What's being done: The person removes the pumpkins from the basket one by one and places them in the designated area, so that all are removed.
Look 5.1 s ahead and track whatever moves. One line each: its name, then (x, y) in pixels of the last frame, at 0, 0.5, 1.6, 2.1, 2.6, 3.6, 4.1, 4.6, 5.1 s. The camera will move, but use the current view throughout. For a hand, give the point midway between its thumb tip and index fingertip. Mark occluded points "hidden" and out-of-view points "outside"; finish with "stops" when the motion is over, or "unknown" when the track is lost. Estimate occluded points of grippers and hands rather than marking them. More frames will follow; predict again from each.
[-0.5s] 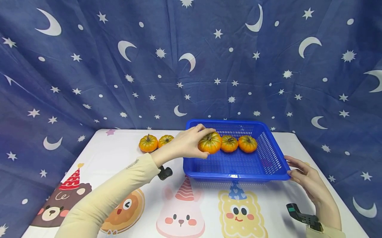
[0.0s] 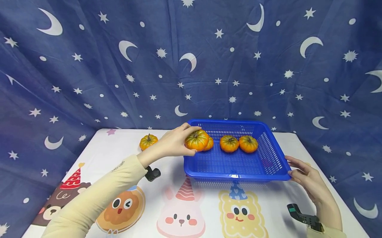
small orange pumpkin: (197, 140) (180, 139) (149, 138) (139, 138) (132, 138) (129, 141) stops
left hand: (198, 140) (182, 139) (152, 137) (141, 137) (133, 136) (130, 140) stops

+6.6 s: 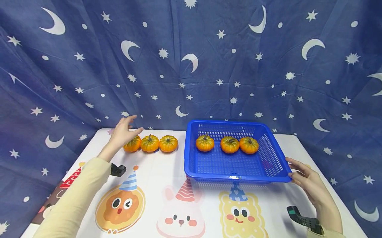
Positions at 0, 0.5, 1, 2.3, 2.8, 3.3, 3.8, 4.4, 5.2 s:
left hand: (139, 122) (153, 117) (170, 115) (212, 120) (226, 122) (237, 127) (244, 131) (250, 134) (255, 140)

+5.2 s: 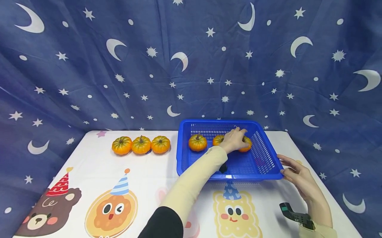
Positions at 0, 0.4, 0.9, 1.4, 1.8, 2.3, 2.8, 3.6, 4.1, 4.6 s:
small orange pumpkin: (244, 144) (244, 144) (244, 145) (245, 146) (247, 144) (250, 139) (252, 138) (250, 140) (247, 145) (238, 147)
left hand: (248, 138) (246, 140) (246, 144) (246, 145) (247, 143) (251, 139) (253, 138) (251, 140) (247, 145) (240, 147)

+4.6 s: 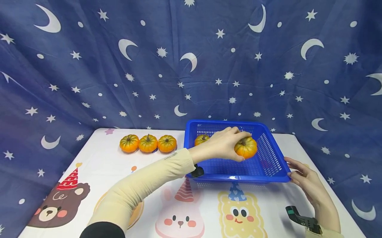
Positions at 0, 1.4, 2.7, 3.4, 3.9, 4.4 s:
small orange pumpkin: (246, 147) (215, 145) (182, 146) (169, 152) (165, 156) (164, 157)
left hand: (247, 148) (217, 145) (184, 145) (171, 152) (168, 155) (165, 157)

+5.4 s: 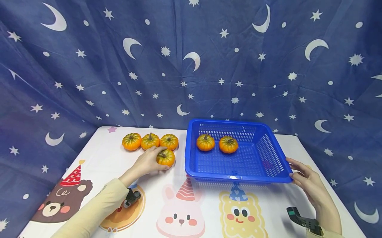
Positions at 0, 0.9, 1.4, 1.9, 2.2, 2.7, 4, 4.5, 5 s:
left hand: (167, 157) (168, 149) (170, 142) (175, 136) (181, 133) (190, 129) (216, 128) (225, 127) (232, 127)

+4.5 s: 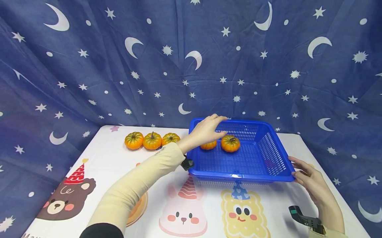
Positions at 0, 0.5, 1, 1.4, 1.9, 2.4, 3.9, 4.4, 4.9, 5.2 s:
left hand: (227, 126) (234, 126) (235, 128) (234, 131) (235, 136) (235, 138) (233, 144) stops

